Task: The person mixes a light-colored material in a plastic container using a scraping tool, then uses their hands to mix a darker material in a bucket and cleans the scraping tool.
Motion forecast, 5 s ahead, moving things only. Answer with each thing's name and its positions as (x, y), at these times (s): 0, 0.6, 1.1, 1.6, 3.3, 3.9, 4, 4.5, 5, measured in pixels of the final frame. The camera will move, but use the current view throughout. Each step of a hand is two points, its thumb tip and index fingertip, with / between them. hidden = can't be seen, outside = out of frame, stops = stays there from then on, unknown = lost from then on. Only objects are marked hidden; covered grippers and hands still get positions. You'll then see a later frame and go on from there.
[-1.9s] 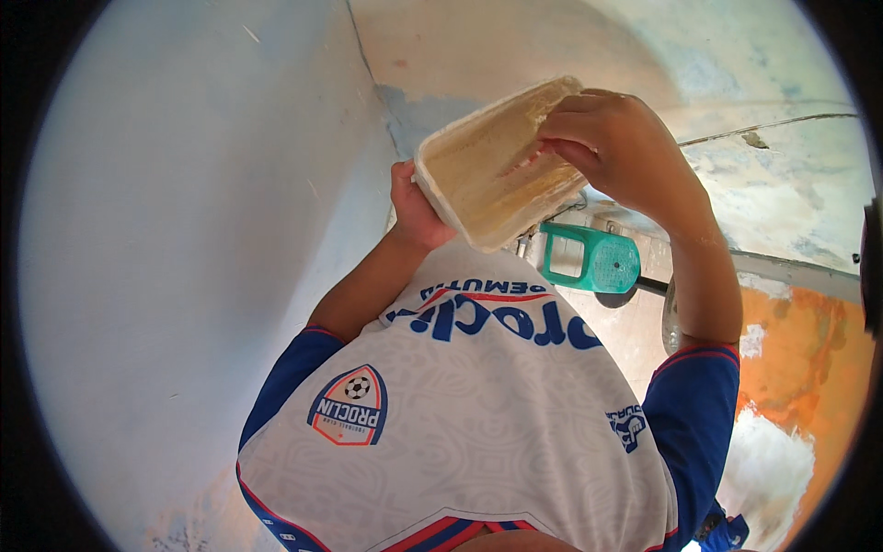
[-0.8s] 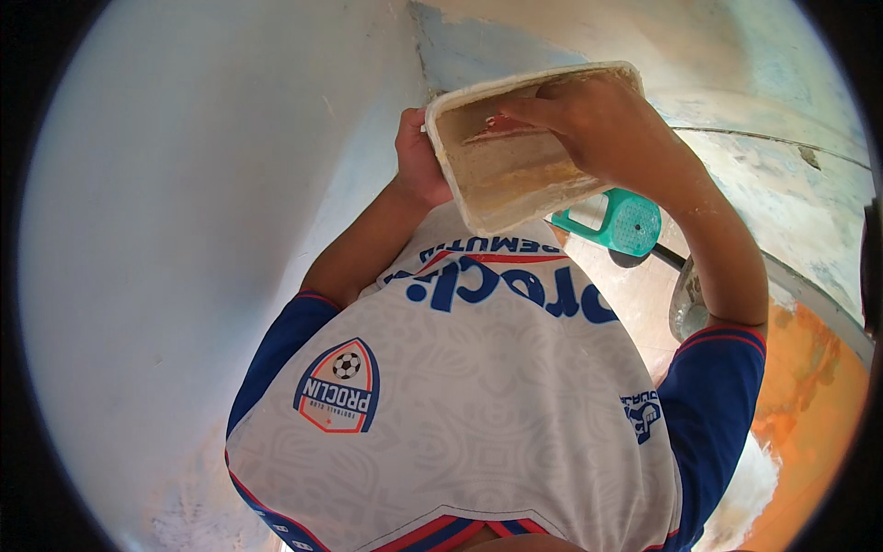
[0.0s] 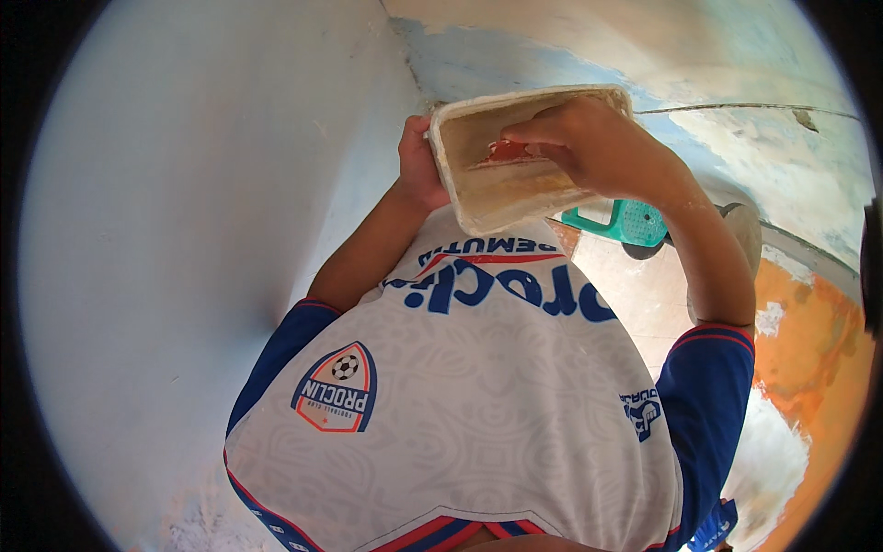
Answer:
white rectangular plastic container: (524, 156) (528, 154) (528, 155) (529, 161) (533, 136) (525, 122) (527, 121) (520, 124) (519, 187)
red plastic scraper: (510, 150) (504, 130) (514, 153) (531, 147) (502, 153) (518, 103) (520, 98) (524, 92) (721, 269)
left hand: (431, 114)/(488, 106) (427, 110)/(495, 96) (432, 113)/(494, 102) (426, 113)/(493, 100) (428, 105)/(493, 89) (412, 93)/(487, 78) (412, 92)/(491, 77) (417, 102)/(496, 84) (439, 118)/(503, 118)
right hand: (538, 148)/(508, 136) (548, 138)/(511, 116) (531, 152)/(502, 143) (555, 135)/(520, 125) (528, 162)/(490, 148) (537, 123)/(497, 112) (539, 120)/(501, 112) (530, 125)/(502, 108) (619, 218)/(628, 200)

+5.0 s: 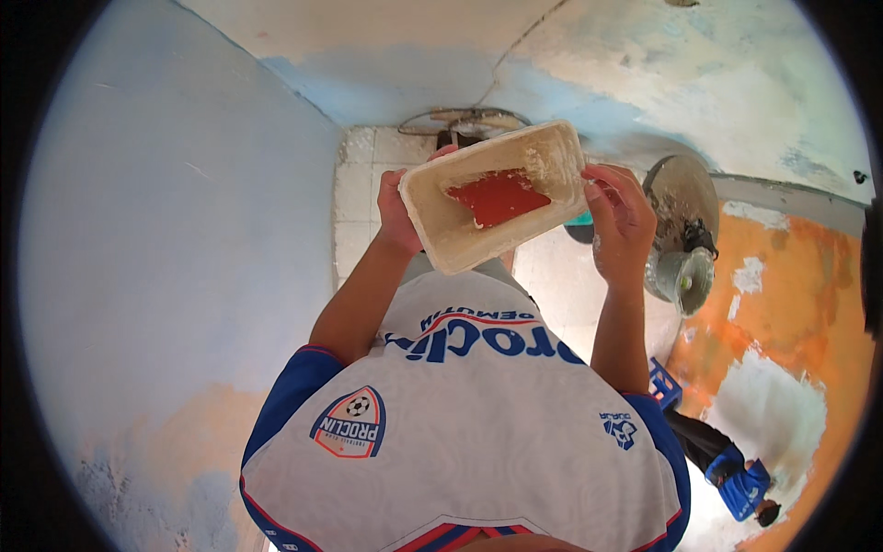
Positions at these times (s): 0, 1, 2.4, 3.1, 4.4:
white rectangular plastic container: (493, 196) (650, 315) (690, 203) (692, 214) (692, 214)
left hand: (398, 162)/(455, 146) (593, 275)/(620, 275) (658, 185)/(646, 197) (671, 234)/(658, 229) (646, 270)/(640, 268)
right hand: (591, 181)/(592, 162) (673, 315)/(671, 309) (708, 206)/(705, 203) (702, 256)/(700, 250) (670, 265)/(664, 262)

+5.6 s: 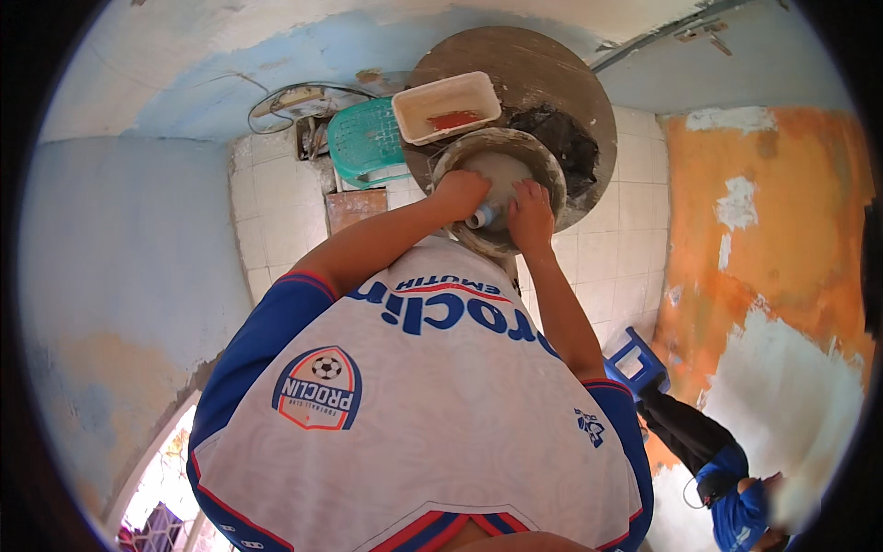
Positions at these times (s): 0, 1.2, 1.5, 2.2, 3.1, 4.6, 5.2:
red plastic scraper: (454, 120) (454, 120) (454, 120) (454, 120) (454, 120) (464, 109) (475, 112)
left hand: (472, 202)/(478, 192) (499, 198)/(508, 177) (497, 201)/(507, 182) (493, 198)/(483, 182) (433, 173)/(427, 156) (421, 183)/(419, 166) (447, 206)/(441, 189)
right hand: (516, 207)/(514, 193) (519, 209)/(523, 191) (517, 210)/(522, 191) (519, 209)/(520, 187) (492, 143)/(491, 130) (482, 117)/(471, 112) (482, 120)/(474, 114)

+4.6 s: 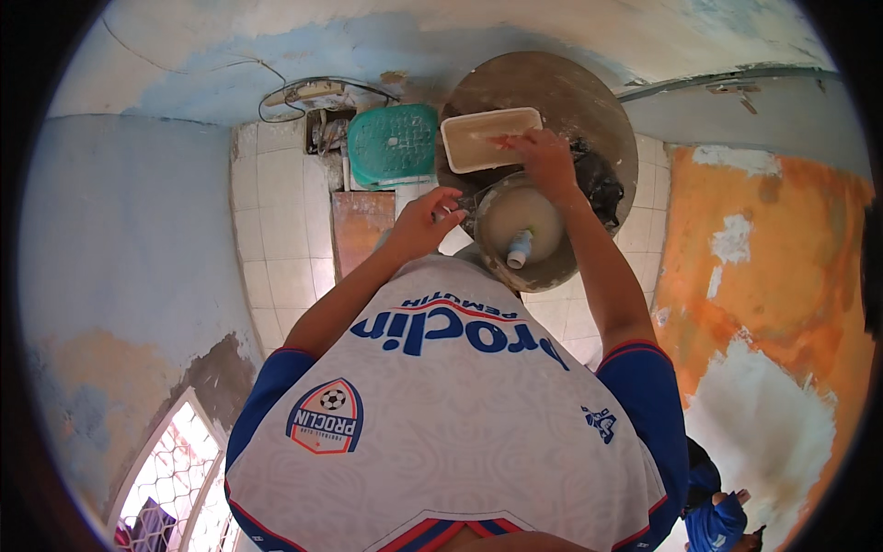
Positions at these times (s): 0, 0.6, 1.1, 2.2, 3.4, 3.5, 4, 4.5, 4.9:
red plastic scraper: (506, 142) (517, 148) (509, 138) (582, 132) (650, 198) (650, 199) (609, 194) (590, 193) (588, 181)
black plastic bag: (597, 182) (597, 182) (597, 182) (597, 182) (597, 183) (610, 190) (619, 196) (604, 183) (605, 189)
left hand: (462, 217)/(458, 197) (484, 243)/(479, 224) (491, 263)/(479, 246) (538, 256)/(532, 239) (583, 225)/(590, 219) (588, 217)/(595, 212) (595, 209)/(604, 206) (575, 191)/(565, 165) (585, 215)/(571, 171)
right hand: (523, 153)/(513, 146) (525, 158)/(518, 150) (535, 141)/(532, 132) (605, 156)/(607, 140) (662, 220)/(665, 211) (662, 220)/(665, 211) (625, 208)/(625, 197) (608, 205)/(605, 194) (596, 180)/(598, 173)

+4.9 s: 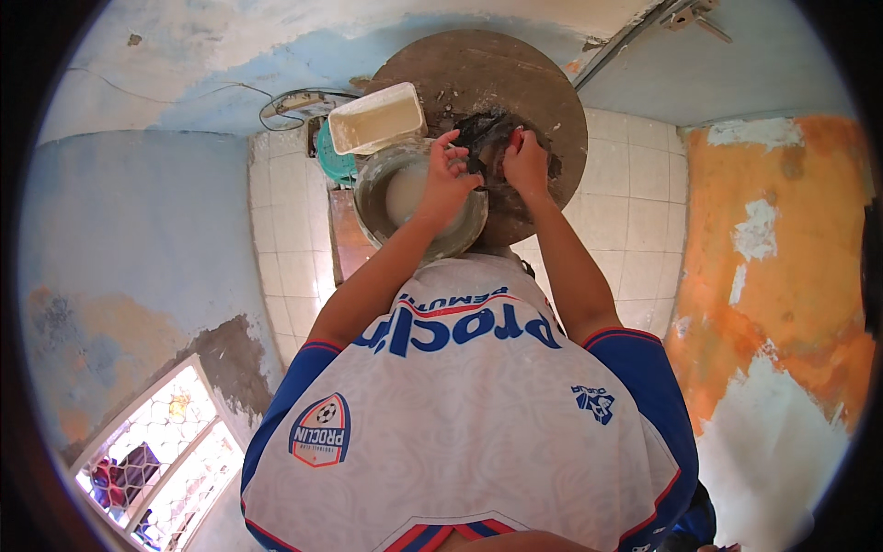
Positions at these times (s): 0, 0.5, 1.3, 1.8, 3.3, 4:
red plastic scraper: (510, 149) (534, 157) (522, 153) (515, 159) (524, 163) (526, 160)
left hand: (479, 181)/(458, 135) (482, 173)/(453, 125) (484, 171)/(448, 123) (478, 170)/(442, 124) (482, 172)/(452, 126) (485, 180)/(461, 133)
right hand: (512, 145)/(520, 138) (540, 157)/(549, 150) (530, 152)/(537, 136) (522, 160)/(529, 142) (531, 164)/(537, 147) (536, 162)/(543, 148)

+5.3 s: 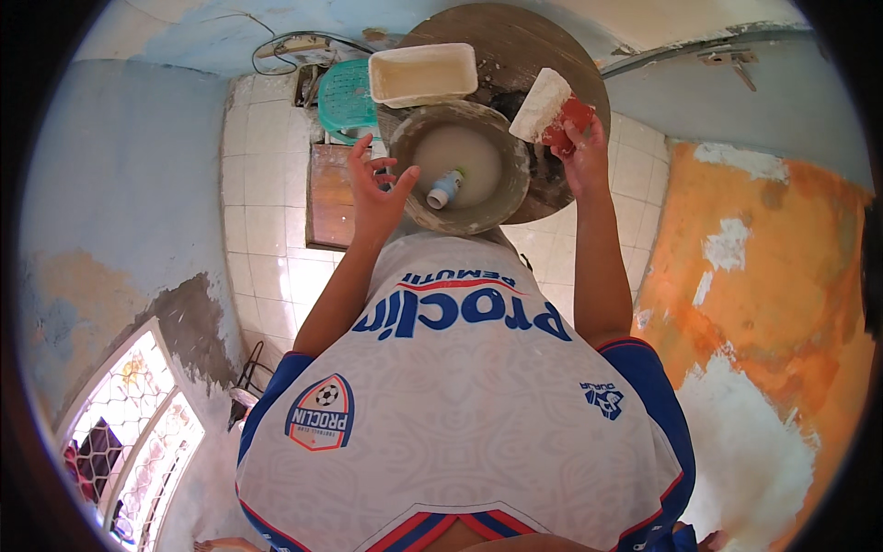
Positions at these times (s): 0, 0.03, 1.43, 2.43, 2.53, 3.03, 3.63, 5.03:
red plastic scraper: (552, 112) (546, 108) (432, 86) (423, 102) (427, 102) (427, 104) (443, 79) (424, 93)
left hand: (417, 169)/(370, 136) (412, 167)/(366, 135) (325, 117)/(306, 92) (393, 81)/(393, 68) (395, 79)/(395, 67) (399, 78)/(400, 69) (397, 77)/(398, 69) (387, 82)/(388, 73)
right hand: (566, 120)/(576, 108) (561, 116)/(571, 104) (436, 83)/(433, 82) (431, 110)/(425, 104) (434, 109)/(428, 103) (438, 111)/(429, 105) (448, 84)/(440, 82) (435, 93)/(423, 89)

